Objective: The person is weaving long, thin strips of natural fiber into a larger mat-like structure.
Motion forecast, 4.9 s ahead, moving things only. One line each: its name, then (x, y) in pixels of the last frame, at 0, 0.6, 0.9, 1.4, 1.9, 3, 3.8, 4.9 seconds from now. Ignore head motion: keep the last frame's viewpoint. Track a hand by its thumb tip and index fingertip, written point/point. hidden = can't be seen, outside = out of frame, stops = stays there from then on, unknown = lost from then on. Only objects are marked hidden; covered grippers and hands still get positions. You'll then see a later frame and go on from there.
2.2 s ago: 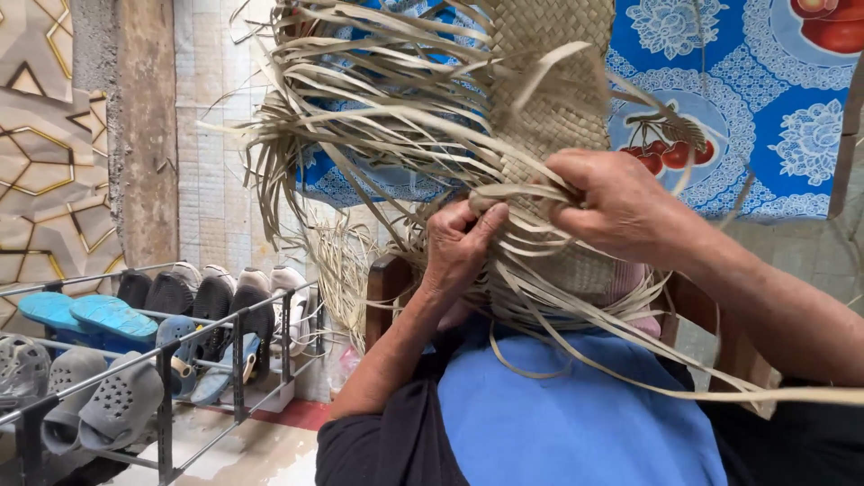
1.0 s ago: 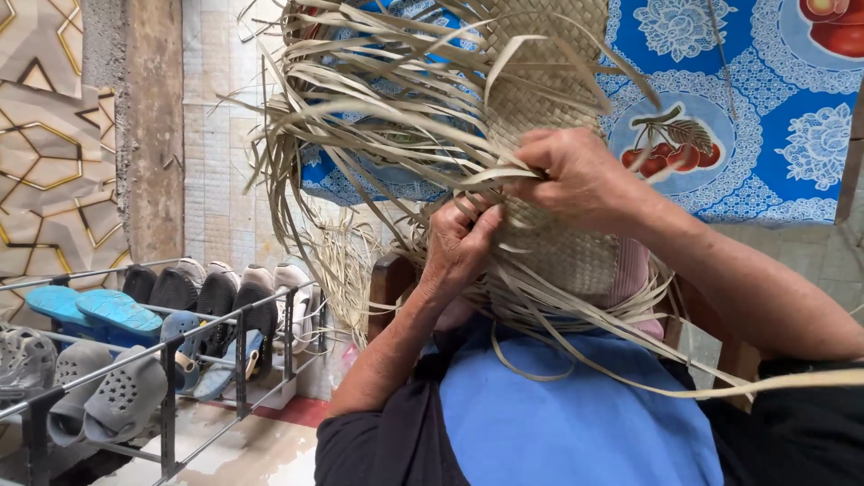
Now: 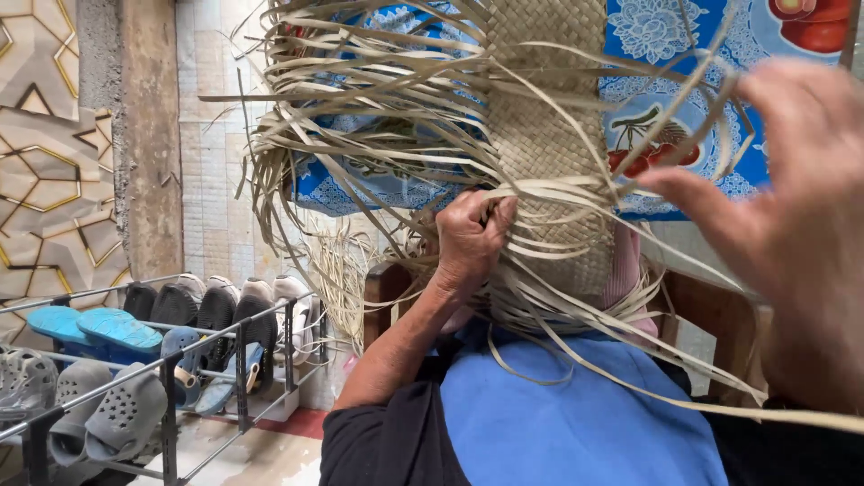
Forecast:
woven straw mat with loose strips: (544, 146) (544, 143) (543, 143) (528, 138) (522, 120) (524, 114) (528, 112) (541, 131)
left hand: (510, 197)/(508, 207) (490, 195)/(494, 195) (380, 120)/(391, 127) (339, 143)/(302, 137) (464, 210)/(462, 219) (493, 219)/(461, 206) (468, 161)/(468, 157) (492, 169)/(489, 167)
right hand: (630, 213)/(685, 134) (595, 265)/(591, 262) (600, 268)/(589, 264) (604, 243)/(605, 233) (485, 185)/(485, 183) (528, 161)/(508, 146) (507, 172)/(506, 166) (766, 387)/(745, 392)

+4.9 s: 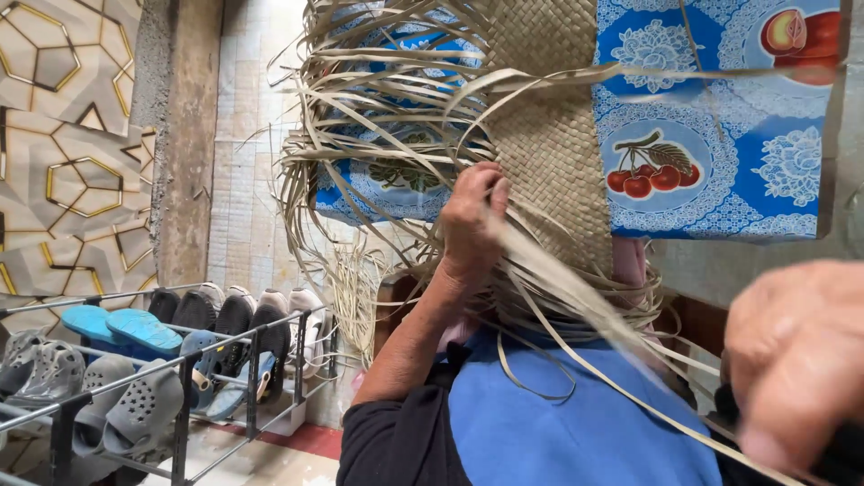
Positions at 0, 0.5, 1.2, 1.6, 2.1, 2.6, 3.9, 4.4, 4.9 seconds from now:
woven straw mat with loose strips: (545, 146) (526, 150) (582, 147) (598, 137) (602, 141) (603, 150) (595, 153) stops
small candy in white wrapper: hidden hidden (836, 205) (836, 205) (836, 205) (814, 214) (540, 222) (540, 224) (530, 226)
left hand: (502, 183)/(499, 182) (336, 255)/(283, 275) (524, 219)/(501, 216) (531, 218)/(512, 220) (521, 222)/(511, 227) (524, 223)/(511, 230) (519, 242)/(518, 217) (514, 241)/(510, 241) (498, 231)/(501, 248)
right hand: (736, 362)/(724, 375) (533, 154)/(521, 143) (583, 164)/(596, 135) (582, 183)/(584, 158) (589, 207)/(587, 186) (717, 217)/(734, 202) (545, 255)/(534, 258) stops

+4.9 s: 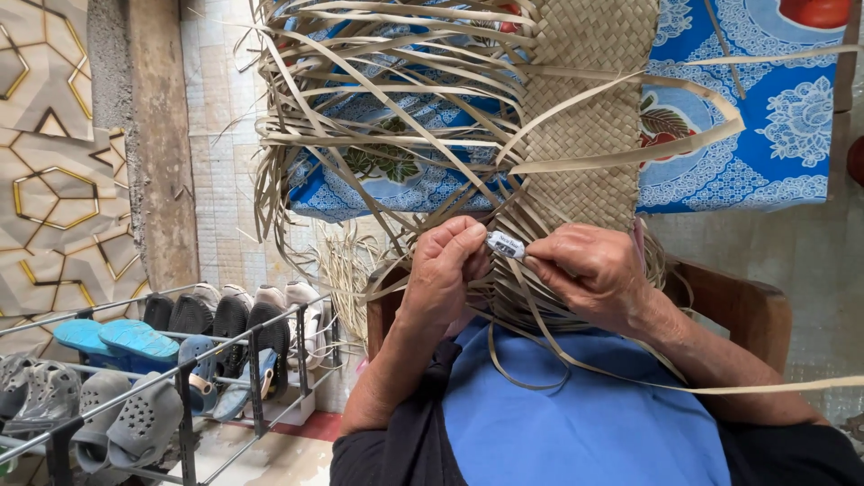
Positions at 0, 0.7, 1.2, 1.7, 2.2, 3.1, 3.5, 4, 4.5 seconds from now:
woven straw mat with loose strips: (581, 135) (581, 135) (581, 135) (581, 135) (581, 135) (575, 100) (572, 115) (562, 123) (566, 127)
small candy in white wrapper: (505, 244) (528, 235) (518, 261) (499, 284) hidden hidden hidden hidden hidden
left hand: (482, 227)/(486, 245) (491, 231)/(493, 233) (522, 267)/(520, 245) (524, 279)/(517, 257) (439, 393)/(434, 381) (456, 277)/(453, 268) (490, 214)/(486, 227) (489, 232)/(484, 239) (489, 235)/(487, 235)
right hand: (525, 255)/(516, 257) (522, 259)/(520, 228) (530, 258)/(530, 284) (523, 270)/(524, 271) (557, 245)/(546, 232) (540, 136)/(536, 130) (545, 156)/(545, 148) (544, 154)/(542, 153) (542, 158)/(540, 154)

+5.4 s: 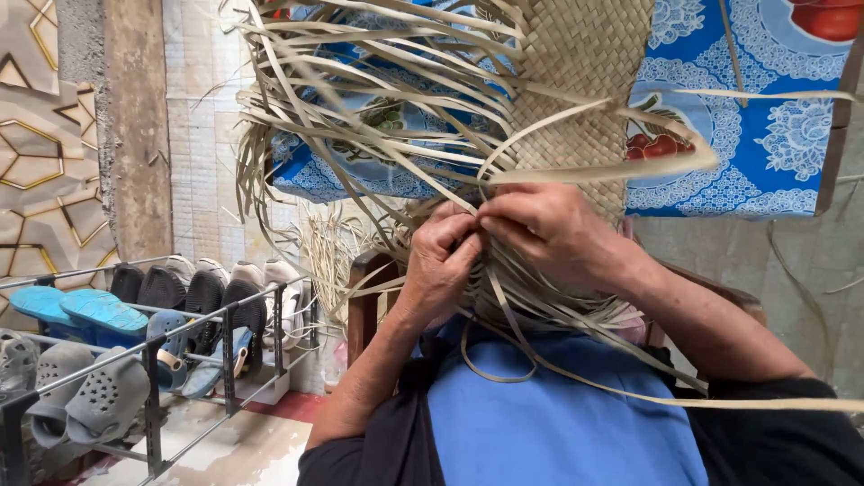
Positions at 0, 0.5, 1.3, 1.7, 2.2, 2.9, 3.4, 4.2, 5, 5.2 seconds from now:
left hand: (485, 229)/(489, 233) (484, 224)/(489, 226) (488, 223)/(493, 223) (487, 218)/(489, 214) (490, 214)/(489, 221) (496, 210)/(500, 212) (496, 213)/(497, 214) (500, 214)/(497, 213) (499, 202)/(501, 218) (506, 204)/(503, 218)
right hand: (484, 221)/(479, 213) (488, 256)/(494, 248) (508, 247)/(518, 240) (517, 251)/(508, 253) (507, 227)/(491, 206) (498, 239)/(500, 237) (521, 240)/(532, 248) (518, 207)/(506, 211) (513, 237)/(524, 237) (541, 228)/(535, 211)

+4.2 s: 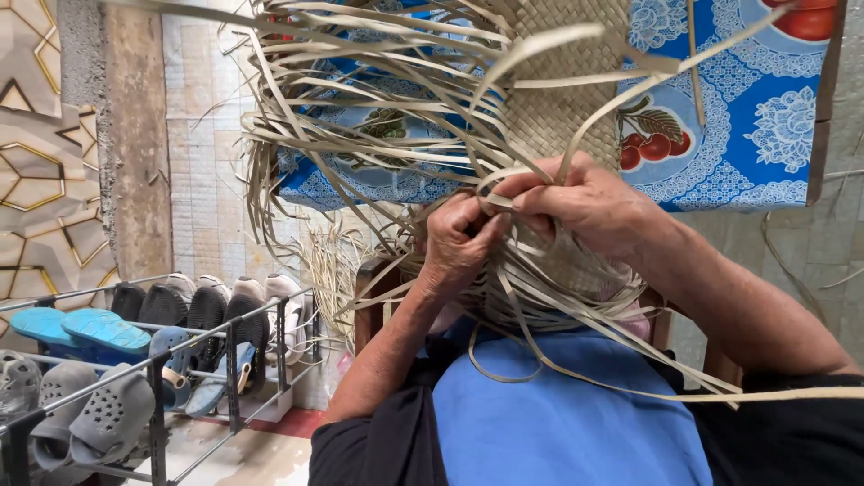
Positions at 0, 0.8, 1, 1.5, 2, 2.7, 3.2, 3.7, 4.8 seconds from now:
left hand: (505, 214)/(501, 214) (503, 203)/(506, 219) (510, 204)/(508, 218) (508, 207)/(501, 216) (511, 201)/(510, 207) (500, 195)/(491, 211) (512, 206)/(487, 227) (501, 197)/(505, 195) (402, 146)/(361, 141)
right hand: (524, 204)/(512, 208) (519, 235)/(530, 235) (547, 225)/(539, 209) (535, 233)/(540, 240) (519, 200)/(509, 184) (510, 194)/(515, 198) (609, 252)/(658, 196) (538, 268)/(570, 221) (634, 240)/(632, 189)

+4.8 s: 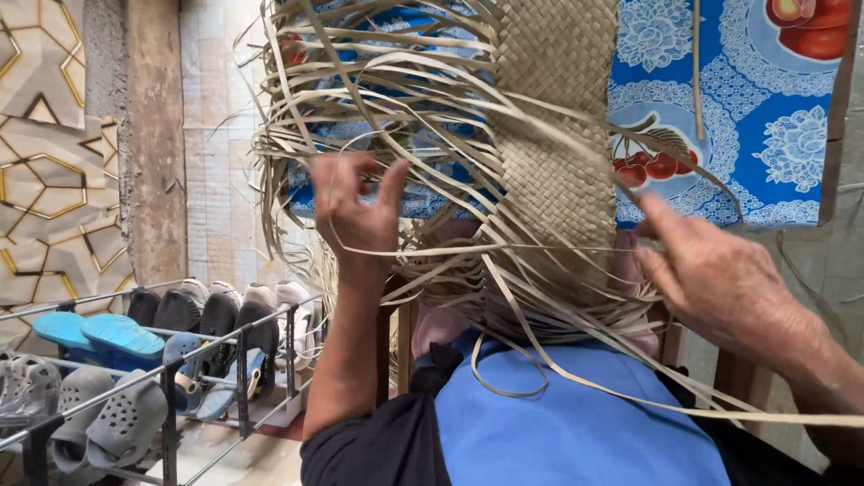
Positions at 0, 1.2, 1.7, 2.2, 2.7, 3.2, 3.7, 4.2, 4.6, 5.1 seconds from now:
woven straw mat with loose strips: (553, 151) (538, 139) (546, 134) (556, 143) (549, 142) (548, 132) (552, 133) (554, 143) (556, 148) (561, 154)
left hand: (409, 168)/(369, 162) (453, 261)/(451, 262) (414, 269)/(414, 247) (538, 237)/(540, 226) (519, 218)/(507, 216) (510, 192)/(495, 212) (505, 189)/(502, 208) (495, 218)/(485, 210) (469, 244)/(467, 221) (529, 261)/(534, 260)
right hand: (640, 260)/(638, 209) (514, 172)/(511, 148) (514, 190)/(525, 189) (543, 251)/(547, 251) (520, 216)/(507, 201) (516, 218)/(516, 210) (518, 238)/(517, 230) (490, 366)/(461, 343) (547, 278)/(526, 279) (534, 353)/(529, 365)

